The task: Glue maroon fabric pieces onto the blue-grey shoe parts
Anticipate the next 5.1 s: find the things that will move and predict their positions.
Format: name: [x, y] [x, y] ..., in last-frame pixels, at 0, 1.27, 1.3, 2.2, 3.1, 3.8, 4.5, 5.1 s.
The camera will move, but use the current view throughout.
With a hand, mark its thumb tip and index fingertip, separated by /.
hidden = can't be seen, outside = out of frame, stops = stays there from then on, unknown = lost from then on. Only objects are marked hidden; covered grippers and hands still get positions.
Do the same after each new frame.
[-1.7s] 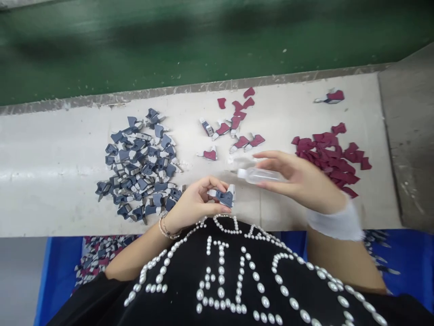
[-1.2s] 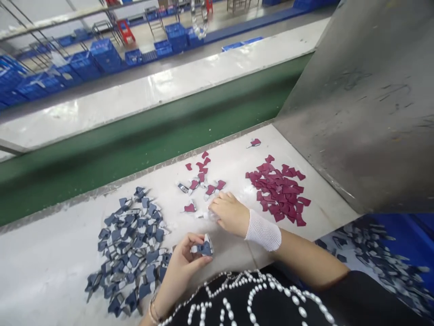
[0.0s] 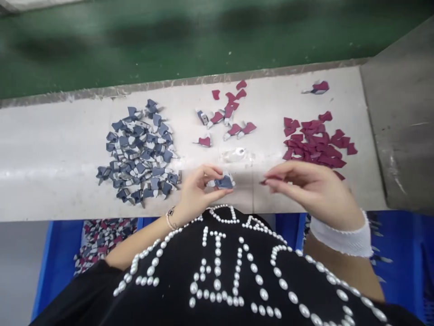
blue-grey shoe part: [223, 182] [226, 183] [226, 183] [229, 189] [226, 185] [230, 193] [231, 197] [227, 198]
maroon fabric piece: [267, 182] [229, 184] [229, 184] [232, 192] [229, 187] [230, 198] [230, 201] [226, 203]
left hand: [231, 193]/[220, 181] [236, 194]/[228, 183] [236, 194]/[228, 184] [237, 205]/[230, 190] [232, 199]/[225, 185] [236, 202]/[238, 197] [231, 209]/[231, 210] [231, 208]/[227, 211]
right hand: [267, 177]/[265, 173] [234, 181]/[242, 187] [234, 182]/[242, 187] [237, 185]/[240, 195] [235, 191]/[230, 186] [241, 198]/[234, 199] [238, 201]/[232, 200] [229, 203]/[229, 202]

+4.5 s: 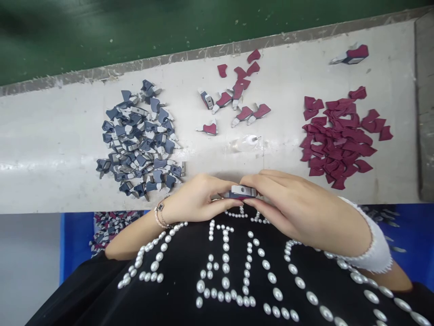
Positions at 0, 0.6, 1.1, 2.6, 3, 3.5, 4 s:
clear plastic glue bottle: [252, 142] [252, 142] [252, 142] [379, 142] [353, 177] [308, 197] [294, 202]
blue-grey shoe part: [241, 192] [237, 193] [277, 118] [228, 120] stops
maroon fabric piece: [241, 197] [236, 197] [274, 123] [227, 117] stops
blue-grey shoe part: hidden hidden hidden [226, 165] [238, 170] [235, 182] [233, 190]
left hand: [242, 206]/[241, 205] [242, 204]/[236, 206] [174, 120]/[166, 119] [225, 160]/[229, 148] [232, 168]/[234, 159] [247, 200]/[240, 175] [247, 204]/[242, 186]
right hand: [251, 198]/[243, 196] [239, 198]/[239, 197] [282, 118]/[274, 123] [357, 131]/[336, 141] [294, 196]/[297, 157] [261, 210]/[281, 189] [252, 214]/[281, 201]

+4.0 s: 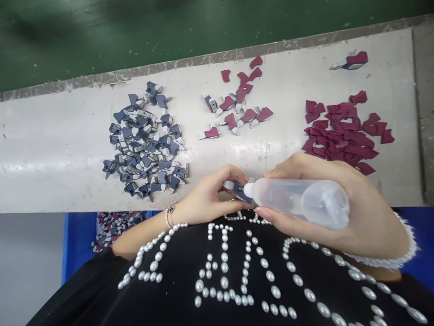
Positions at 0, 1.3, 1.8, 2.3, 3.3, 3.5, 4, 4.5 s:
clear plastic glue bottle: [298, 200] [295, 210] [304, 207] [313, 205] [356, 170] [365, 162] [247, 149] [251, 149]
blue-grey shoe part: [237, 190] [239, 188] [239, 186] [238, 186] [236, 185] [230, 182] [225, 175] [222, 175]
left hand: [251, 205]/[246, 186] [251, 205]/[246, 185] [246, 198]/[241, 182] [244, 198]/[241, 181] [246, 200]/[237, 181] [240, 197]/[229, 177] [233, 183]/[223, 173] [232, 182]/[219, 173]
right hand: [257, 213]/[286, 200] [255, 216]/[268, 200] unknown

